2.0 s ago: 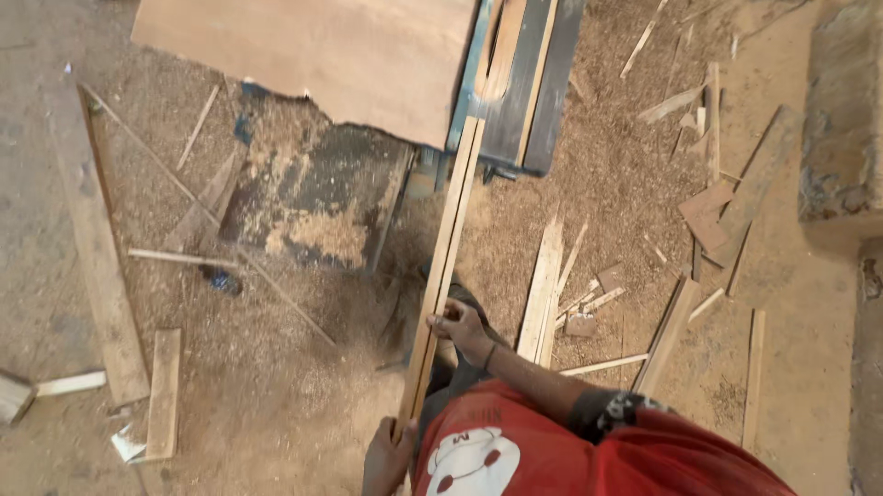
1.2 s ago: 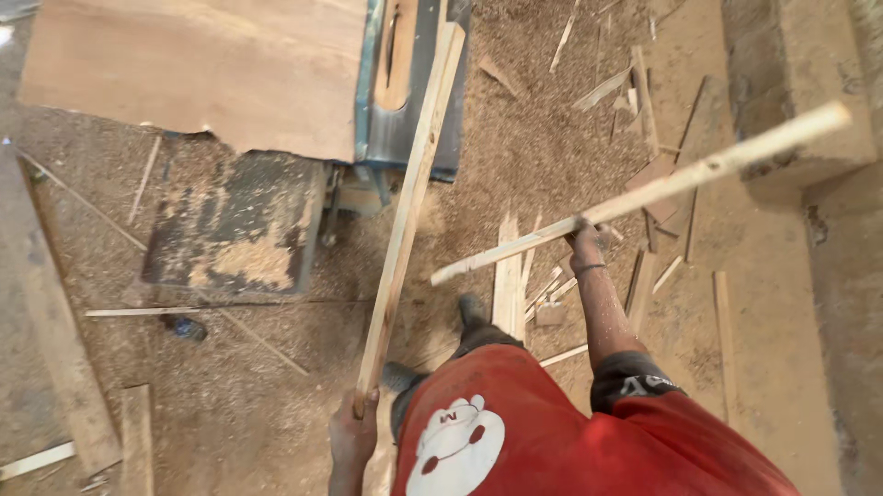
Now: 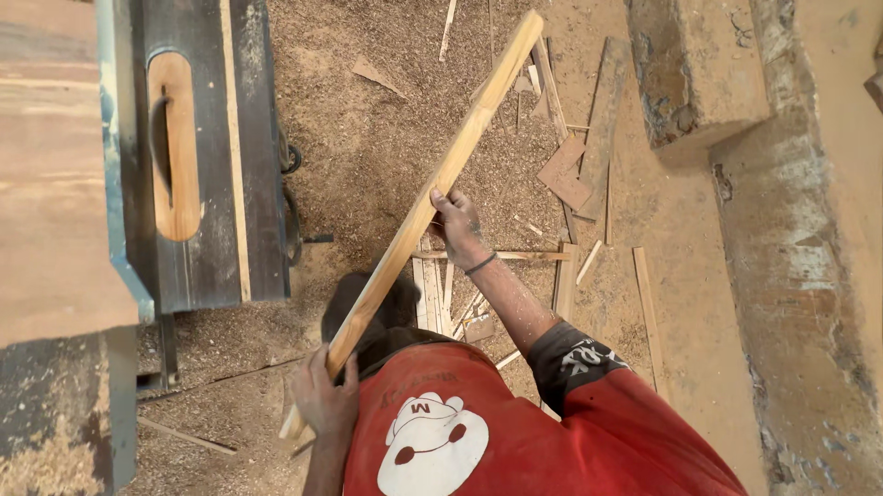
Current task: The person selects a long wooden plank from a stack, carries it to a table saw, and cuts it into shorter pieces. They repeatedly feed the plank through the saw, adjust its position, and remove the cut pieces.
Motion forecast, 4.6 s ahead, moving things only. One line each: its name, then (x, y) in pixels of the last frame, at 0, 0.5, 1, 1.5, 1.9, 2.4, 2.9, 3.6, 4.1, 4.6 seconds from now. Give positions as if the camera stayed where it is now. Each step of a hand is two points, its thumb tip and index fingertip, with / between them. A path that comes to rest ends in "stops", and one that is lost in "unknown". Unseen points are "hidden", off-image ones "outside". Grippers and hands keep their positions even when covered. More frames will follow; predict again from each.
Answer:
long yellowish wooden strip: (411, 229) (425, 61) outside outside outside (257, 52) (238, 81) (231, 94) stops
worn blue metal saw fence: (119, 131) (119, 131) (119, 131) (119, 131) (119, 131) (119, 131) (119, 131) (111, 122) (114, 130) (99, 117)
left hand: (352, 355)/(325, 344) (381, 178)/(360, 170) (361, 85)/(339, 71) outside outside (251, 122)/(265, 142) (250, 79)/(260, 119) outside/(119, 14) outside/(139, 43) outside/(134, 34)
right hand: (434, 192)/(428, 195) (430, 47)/(421, 53) outside outside outside outside (227, 2)/(205, 4) outside outside/(168, 14) outside/(156, 8)

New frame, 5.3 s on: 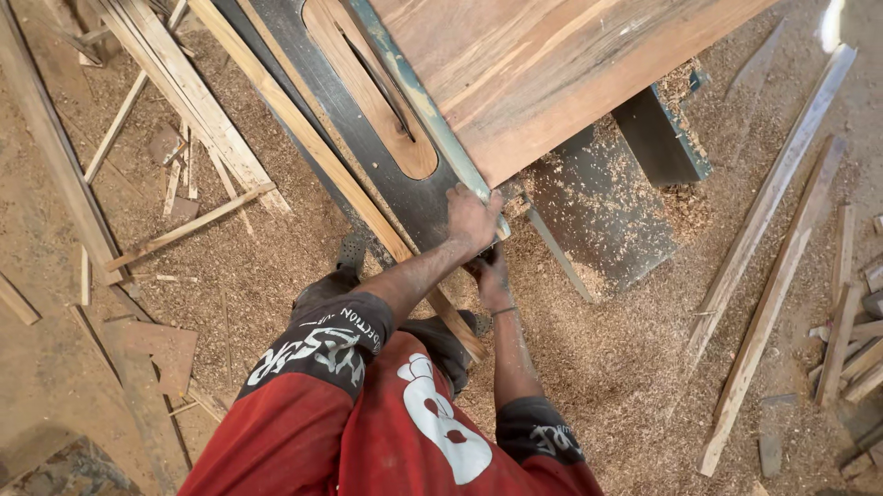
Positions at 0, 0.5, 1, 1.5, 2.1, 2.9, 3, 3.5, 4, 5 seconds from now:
long yellowish wooden strip: (334, 168) (334, 168) (334, 168) (334, 168) (334, 168) (334, 168) (334, 168) (334, 168) (302, 147) (235, 215)
worn blue metal saw fence: (407, 83) (407, 82) (408, 80) (406, 83) (399, 75) (401, 108) stops
left hand: (499, 190)/(459, 184) (502, 193)/(458, 185) (501, 194)/(457, 184) (502, 188)/(459, 182) (503, 188)/(465, 185) (291, 311)/(287, 312) (297, 306)/(296, 300) (324, 318)/(329, 291) (324, 315)/(325, 295) (273, 314)/(257, 308)
right hand: (472, 257)/(484, 229) (479, 244)/(477, 241) (480, 251)/(480, 252) (494, 254)/(496, 245) (491, 248)/(485, 238) (445, 320)/(452, 312) (424, 326)/(430, 317) (402, 325)/(430, 310) (426, 325)/(436, 301) (384, 310)/(392, 284)

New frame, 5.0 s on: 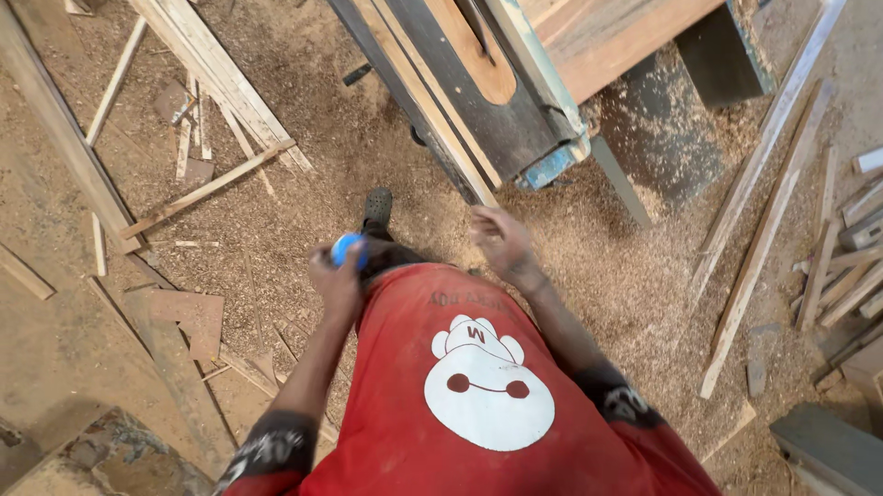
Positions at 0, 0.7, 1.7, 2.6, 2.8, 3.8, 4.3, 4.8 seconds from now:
long yellowish wooden strip: (411, 77) (411, 77) (411, 77) (411, 77) (411, 77) (451, 91) (470, 152) (457, 148)
blue tape measure: (349, 251) (454, 252) (404, 223) (402, 234) (403, 234) hidden hidden hidden
left hand: (358, 245)/(338, 242) (465, 250)/(462, 227) (416, 217)/(409, 212) (408, 243)/(401, 231) (413, 236)/(404, 229) (367, 261)/(381, 240) (373, 252)/(373, 247) (425, 145)/(420, 146)
right hand: (471, 234)/(475, 210) (463, 233)/(462, 231) (479, 183)/(481, 181) (478, 182)/(481, 185) (479, 184)/(482, 186) (498, 259)/(509, 243) (512, 264)/(530, 253) (525, 281)/(538, 267)

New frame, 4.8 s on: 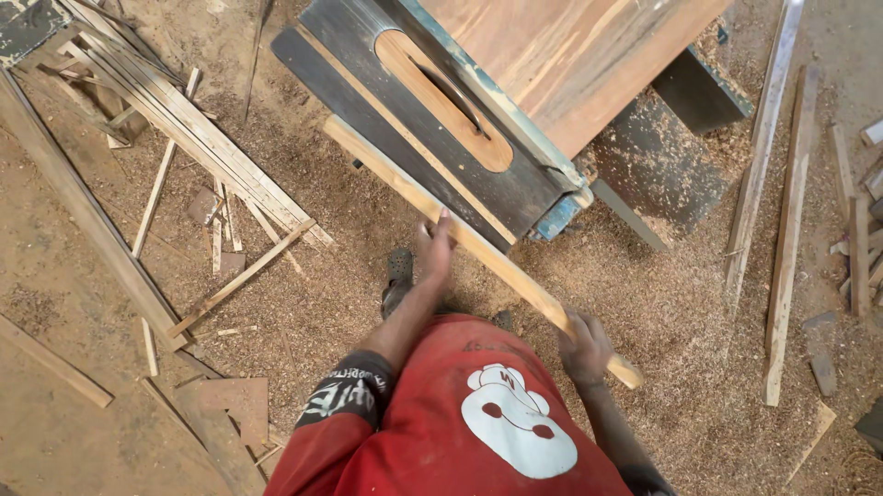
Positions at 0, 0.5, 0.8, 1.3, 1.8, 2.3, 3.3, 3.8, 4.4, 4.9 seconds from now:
long yellowish wooden strip: (480, 248) (388, 235) (373, 234) (435, 254) (486, 238) (463, 220) (594, 265) (591, 243) (584, 226) (578, 219)
left hand: (440, 215)/(434, 215) (362, 229)/(399, 244) (350, 233)/(389, 245) (419, 252)/(441, 249) (466, 222)/(483, 228) (432, 202)/(453, 205) (568, 249)/(568, 257) (558, 214)/(527, 195) (553, 197)/(524, 183) (547, 186)/(518, 176)
right hand: (558, 325)/(567, 309) (569, 261)/(564, 256) (577, 227)/(562, 226) (593, 190)/(561, 192) (568, 301)/(563, 290) (596, 325)/(612, 310) (674, 379)/(696, 381) (669, 355)/(685, 358) (669, 333)/(678, 331) (658, 325)/(674, 327)

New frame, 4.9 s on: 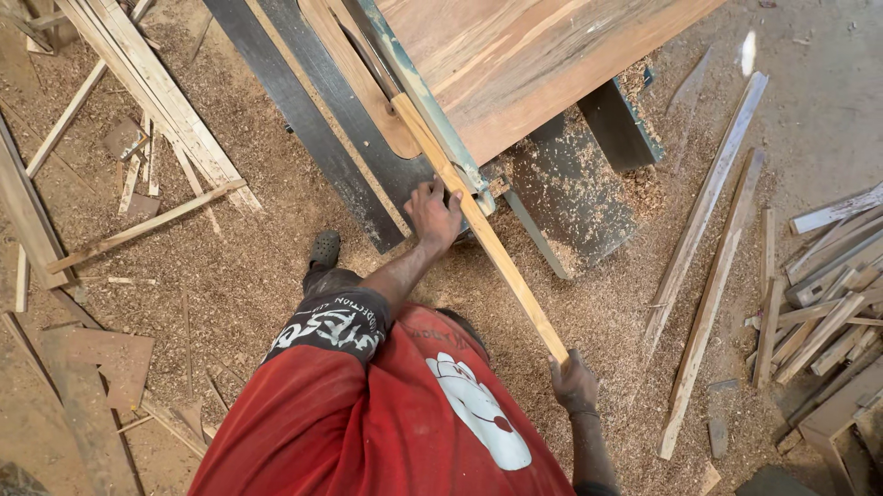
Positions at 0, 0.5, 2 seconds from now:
long yellowish wooden strip: (481, 230) (476, 219) (435, 148)
right hand: (548, 355)/(564, 359) (541, 341)/(560, 338) (503, 275)/(522, 274)

